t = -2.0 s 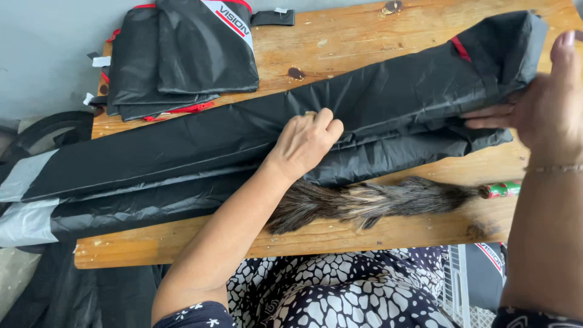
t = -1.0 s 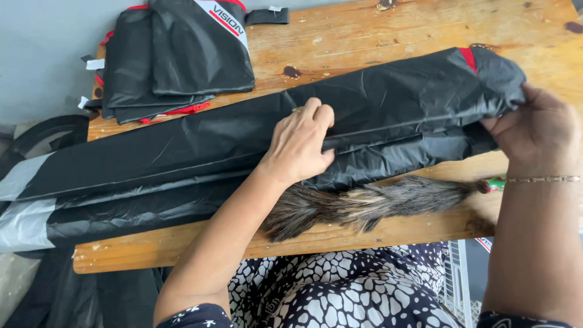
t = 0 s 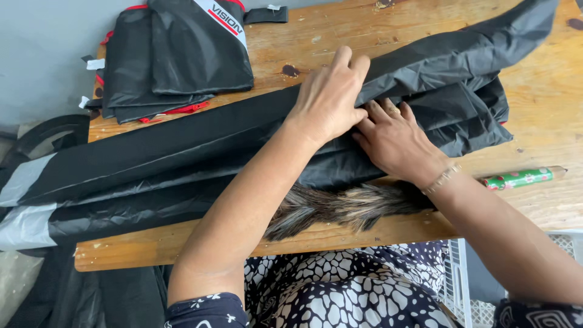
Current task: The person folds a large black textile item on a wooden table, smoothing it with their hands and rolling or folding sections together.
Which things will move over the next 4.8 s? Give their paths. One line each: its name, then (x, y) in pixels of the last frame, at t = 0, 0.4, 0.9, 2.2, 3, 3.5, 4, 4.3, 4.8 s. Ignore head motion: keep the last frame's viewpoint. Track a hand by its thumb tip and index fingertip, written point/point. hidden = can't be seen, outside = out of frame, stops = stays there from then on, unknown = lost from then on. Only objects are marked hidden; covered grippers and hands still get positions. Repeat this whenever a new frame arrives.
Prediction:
long black fabric with silver and red stripes: (260, 137) (254, 136) (247, 127) (259, 132) (256, 140) (257, 148) (259, 144) (265, 144) (252, 140)
left hand: (359, 111)/(356, 79) (326, 81)/(338, 74) (299, 69)/(310, 35) (350, 124)/(333, 87) (307, 140)/(318, 144) (339, 163)/(323, 128) (308, 143)/(313, 147) (310, 148)/(319, 151) (288, 176)/(290, 160)
right hand: (354, 136)/(361, 122) (340, 147)/(353, 100) (374, 127)/(379, 105) (364, 123)/(375, 112) (397, 121)/(414, 134) (407, 126)/(402, 121) (419, 150)/(415, 149) (379, 166)/(372, 121) (374, 160)/(349, 128)

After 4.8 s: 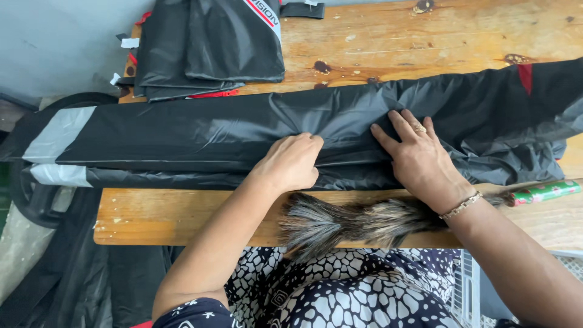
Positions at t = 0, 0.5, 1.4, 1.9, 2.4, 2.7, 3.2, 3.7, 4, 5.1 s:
long black fabric with silver and red stripes: (278, 132) (268, 137) (268, 139) (269, 138) (267, 139) (270, 141) (265, 142) (264, 142) (267, 143) (291, 144)
feather duster with green handle: (410, 216) (410, 216) (440, 211) (375, 187) (474, 187) (389, 207) (460, 189) (423, 192) (440, 192) (405, 212)
left hand: (310, 171)/(313, 155) (338, 118)/(328, 87) (349, 155)/(335, 100) (346, 158)/(329, 107) (354, 155)/(327, 96) (354, 158)/(326, 101) (348, 156)/(325, 97) (346, 156)/(321, 100) (349, 156)/(323, 98) (370, 165)/(368, 161)
right hand: (397, 163)/(375, 130) (399, 155)/(373, 126) (367, 228)/(359, 208) (347, 123)/(344, 99) (465, 120)/(493, 114) (362, 143)/(371, 120) (473, 102)/(482, 95) (418, 109)/(422, 95) (422, 120)/(441, 114) (388, 137)/(386, 106)

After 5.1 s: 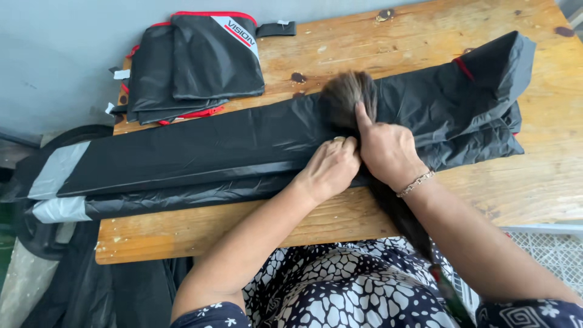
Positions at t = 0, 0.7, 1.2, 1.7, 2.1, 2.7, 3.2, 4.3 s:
long black fabric with silver and red stripes: (278, 150) (228, 159) (224, 165) (225, 162) (220, 159) (223, 162) (224, 163) (229, 163)
feather duster with green handle: (394, 205) (396, 215) (393, 222) (418, 235) (428, 248) (424, 238) (476, 199) (388, 215)
left hand: (354, 163)/(352, 159) (282, 171)/(285, 171) (335, 173)/(341, 126) (335, 106)/(318, 134) (354, 155)/(364, 129) (354, 174)/(383, 147) (359, 175)/(379, 159) (352, 180)/(339, 128)
right hand: (366, 135)/(361, 107) (370, 150)/(368, 118) (372, 153)/(365, 119) (414, 192)/(410, 145) (410, 171)/(404, 153) (415, 164)/(417, 168) (491, 117)/(499, 83) (362, 140)/(354, 110)

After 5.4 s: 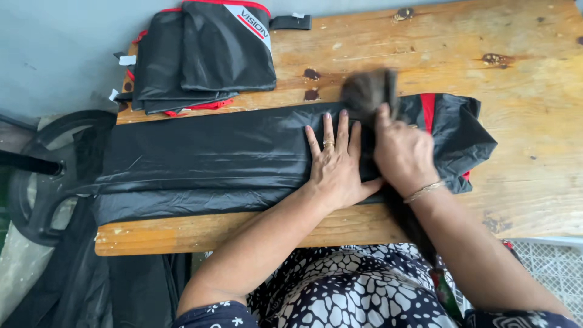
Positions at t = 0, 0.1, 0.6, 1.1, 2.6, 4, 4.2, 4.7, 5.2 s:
long black fabric with silver and red stripes: (232, 161) (233, 162) (231, 162) (229, 164) (239, 162) (246, 147) (246, 147) (251, 146) (272, 129)
feather duster with green handle: (401, 211) (427, 205) (422, 200) (450, 199) (421, 220) (422, 217) (415, 209) stops
left hand: (381, 184)/(357, 123) (387, 180)/(357, 121) (388, 179)/(357, 121) (370, 140)/(346, 145) (326, 161)/(329, 170) (338, 137)/(335, 140) (343, 145)/(345, 139) (343, 138)/(344, 137) (371, 146)/(373, 145)
right hand: (385, 133)/(384, 105) (422, 119)/(422, 102) (402, 128)/(414, 94) (430, 128)/(447, 95) (412, 145)/(412, 112) (350, 222)/(325, 207) (319, 236)/(317, 203) (369, 189)/(360, 160) (391, 159)/(400, 167)

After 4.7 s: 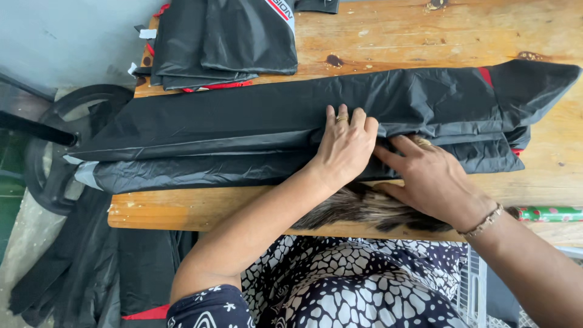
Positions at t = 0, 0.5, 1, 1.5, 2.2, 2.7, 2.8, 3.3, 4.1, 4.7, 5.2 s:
long black fabric with silver and red stripes: (269, 130) (290, 115) (300, 118) (300, 122) (299, 126) (296, 124) (297, 125) (299, 124) (298, 130) (302, 154) (309, 155)
feather duster with green handle: (428, 217) (428, 217) (428, 217) (428, 217) (428, 217) (428, 217) (428, 217) (428, 217) (477, 168) (416, 90) (414, 89)
left hand: (364, 130)/(365, 129) (392, 141)/(393, 140) (379, 156)/(387, 142) (392, 157)/(372, 163) (389, 110)/(370, 70) (388, 119)/(364, 79) (389, 114)/(364, 78) (383, 120)/(365, 81) (388, 133)/(366, 92) (399, 161)/(377, 118) (393, 163)/(384, 116)
right hand: (384, 184)/(379, 154) (410, 157)/(417, 165) (364, 106)/(369, 69) (441, 115)/(476, 82) (413, 101)/(450, 64) (392, 102)/(416, 65) (425, 98)/(456, 65) (361, 120)/(381, 89) (407, 181)/(380, 163) (346, 97)/(337, 90) (362, 151)/(383, 110)

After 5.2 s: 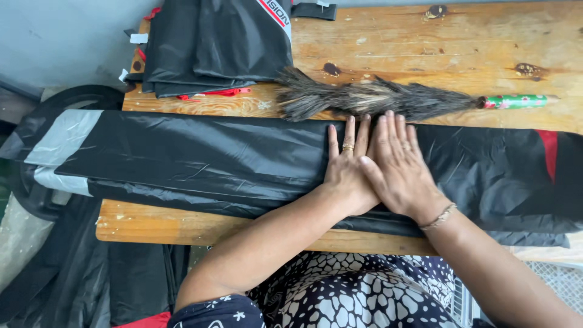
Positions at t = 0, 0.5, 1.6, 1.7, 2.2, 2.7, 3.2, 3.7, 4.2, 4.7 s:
long black fabric with silver and red stripes: (305, 166) (306, 173) (355, 177) (359, 178) (363, 179) (374, 180) (390, 183) (392, 183) (390, 186) (402, 186)
left hand: (391, 176)/(381, 127) (376, 170)/(349, 127) (350, 175)/(345, 139) (353, 174)/(346, 138) (355, 179)/(352, 142) (356, 180)/(356, 145) (366, 184)/(359, 147) (367, 221)/(381, 170) (367, 230)/(368, 170) (398, 191)/(385, 147)
right hand: (359, 163)/(381, 121) (410, 159)/(436, 118) (443, 176)/(467, 138) (443, 166)/(476, 134) (424, 179)/(451, 136) (369, 186)/(379, 147) (392, 223)/(399, 176) (410, 213)/(402, 202) (409, 229)/(406, 223) (405, 232)/(404, 220)

